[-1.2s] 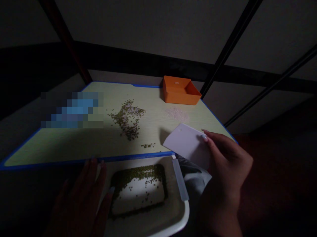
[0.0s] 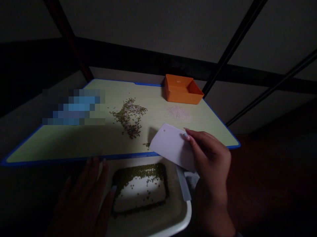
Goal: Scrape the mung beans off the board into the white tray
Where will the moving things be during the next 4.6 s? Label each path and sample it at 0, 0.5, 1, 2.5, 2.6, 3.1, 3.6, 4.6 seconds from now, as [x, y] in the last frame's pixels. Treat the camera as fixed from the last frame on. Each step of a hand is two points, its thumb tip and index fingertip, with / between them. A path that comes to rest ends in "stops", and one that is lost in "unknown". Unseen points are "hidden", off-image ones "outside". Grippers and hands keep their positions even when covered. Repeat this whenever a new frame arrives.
white plastic scraper: [173, 145] [173, 144] [187, 146] [162, 151] [165, 148] [190, 134] [158, 134] [182, 156]
small cluster of mung beans: [147, 145] [149, 145] [151, 145] [153, 138] [155, 136] stops
right hand: [189, 138]/[184, 133] [191, 135]/[187, 129] [211, 161]/[207, 155] [176, 165]/[169, 162] [177, 162]/[170, 160] [202, 142]/[199, 137] [172, 145]/[163, 140] [205, 173]/[193, 169]

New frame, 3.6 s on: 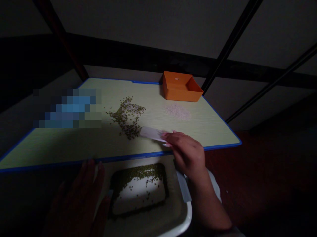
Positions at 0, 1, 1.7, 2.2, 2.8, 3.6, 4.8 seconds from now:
white plastic scraper: [156, 135] [181, 158] [177, 144] [177, 134] [180, 147] [192, 150] [187, 151]
right hand: [171, 145]/[161, 141] [205, 176]/[192, 172] [191, 160]/[184, 155] [192, 144]/[185, 143] [203, 157]/[194, 155] [206, 155]/[200, 154] [213, 162]/[203, 161]

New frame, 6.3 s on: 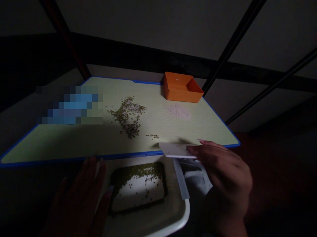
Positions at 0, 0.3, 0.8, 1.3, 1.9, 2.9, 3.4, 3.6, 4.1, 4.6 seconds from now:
white plastic scraper: [179, 150] [177, 149] [177, 145] [177, 142] [171, 143] [195, 139] [185, 147] [186, 148] [183, 158] [164, 153]
right hand: [203, 161]/[195, 164] [197, 160]/[189, 160] [195, 157]/[188, 156] [193, 153]/[187, 153] [188, 155]/[180, 152] [214, 141]/[212, 134] [200, 138]/[196, 135] [206, 140]/[203, 134] [200, 166]/[193, 164] [184, 166]/[172, 163]

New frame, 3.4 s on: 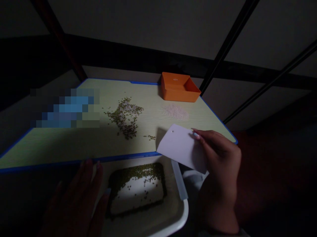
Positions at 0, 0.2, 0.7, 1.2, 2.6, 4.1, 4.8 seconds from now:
white plastic scraper: [182, 147] [183, 148] [180, 159] [161, 154] [177, 143] [180, 139] [167, 146]
right hand: [197, 137]/[192, 134] [203, 139]/[199, 133] [197, 166]/[189, 164] [180, 167]/[169, 164] [193, 155]/[187, 152] [198, 147]/[189, 146] [191, 153]/[182, 155]

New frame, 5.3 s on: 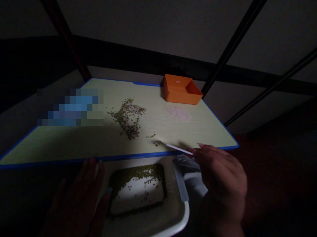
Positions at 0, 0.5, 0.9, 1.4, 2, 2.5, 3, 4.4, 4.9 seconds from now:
white plastic scraper: [181, 149] [164, 158] [174, 152] [163, 138] [177, 148] [172, 151] [168, 151] [155, 142] [159, 143]
right hand: [198, 161]/[191, 156] [186, 172]/[174, 170] [193, 160]/[183, 156] [175, 125]/[169, 126] [194, 157]/[187, 155] [189, 165]/[180, 163] [182, 167]/[175, 165] [174, 151]/[163, 151] [181, 153]/[172, 153]

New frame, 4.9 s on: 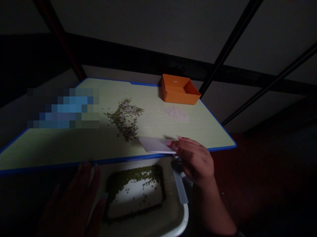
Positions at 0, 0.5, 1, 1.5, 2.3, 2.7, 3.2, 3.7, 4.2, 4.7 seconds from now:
white plastic scraper: [158, 145] [174, 148] [172, 152] [170, 160] [163, 140] [158, 139] [170, 160] [167, 155] [163, 148] [171, 131]
right hand: [180, 155]/[170, 155] [195, 160]/[188, 160] [194, 161]/[184, 162] [198, 170]/[186, 170] [175, 127]/[169, 128] [171, 126]/[169, 128] [192, 168]/[182, 168] [186, 171]/[175, 164] [180, 162]/[171, 159] [185, 140]/[178, 137]

